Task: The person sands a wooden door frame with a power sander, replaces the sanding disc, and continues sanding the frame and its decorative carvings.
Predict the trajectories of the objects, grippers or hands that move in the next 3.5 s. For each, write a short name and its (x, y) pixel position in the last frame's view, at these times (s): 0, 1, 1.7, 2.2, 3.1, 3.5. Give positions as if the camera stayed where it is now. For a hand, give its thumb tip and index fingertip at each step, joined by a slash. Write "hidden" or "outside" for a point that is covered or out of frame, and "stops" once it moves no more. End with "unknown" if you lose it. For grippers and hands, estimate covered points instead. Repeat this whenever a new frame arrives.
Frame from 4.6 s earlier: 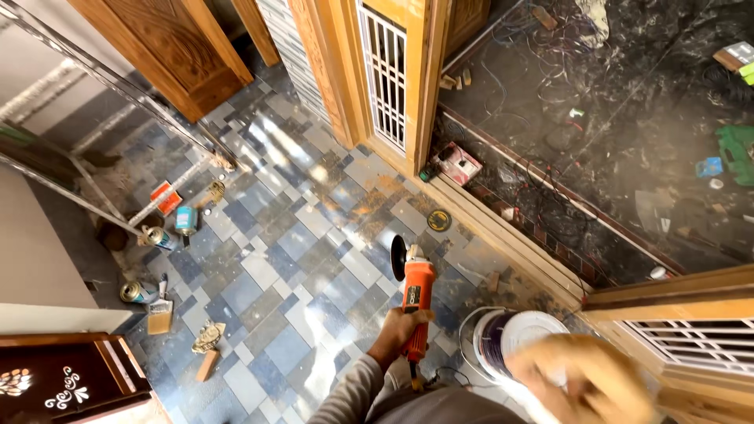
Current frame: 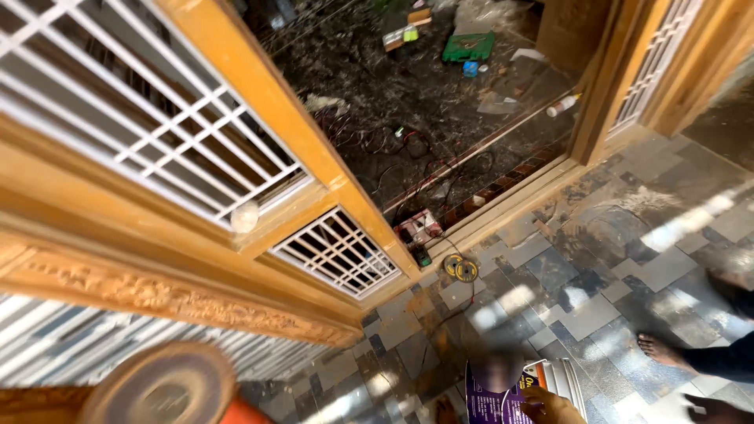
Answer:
orange power sander: hidden (412, 419) outside outside outside outside
purple paint bucket with white lid: (518, 391) (438, 403) stops
right hand: (523, 406)/(521, 394) (447, 419)/(435, 337) (474, 416)/(448, 353) (485, 417)/(477, 360) (456, 377)/(444, 362) (478, 382)/(459, 367)

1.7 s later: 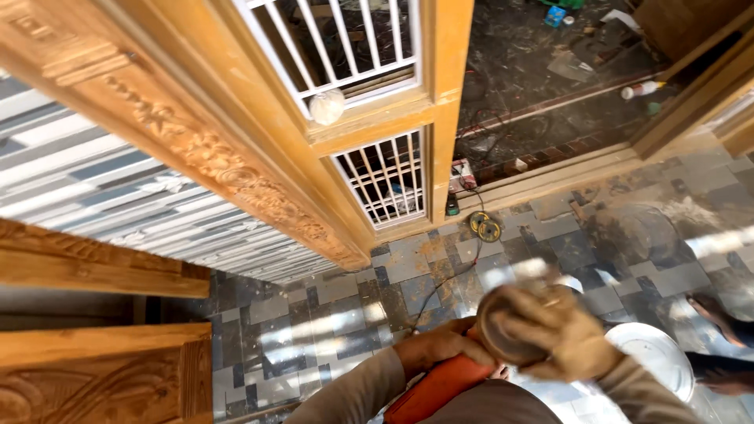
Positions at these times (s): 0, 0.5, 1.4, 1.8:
left hand: (485, 361)/(500, 333) (490, 353)/(491, 317) stops
right hand: (524, 357)/(514, 297) (535, 359)/(542, 308) (528, 322)/(523, 306) (548, 329)/(538, 313)

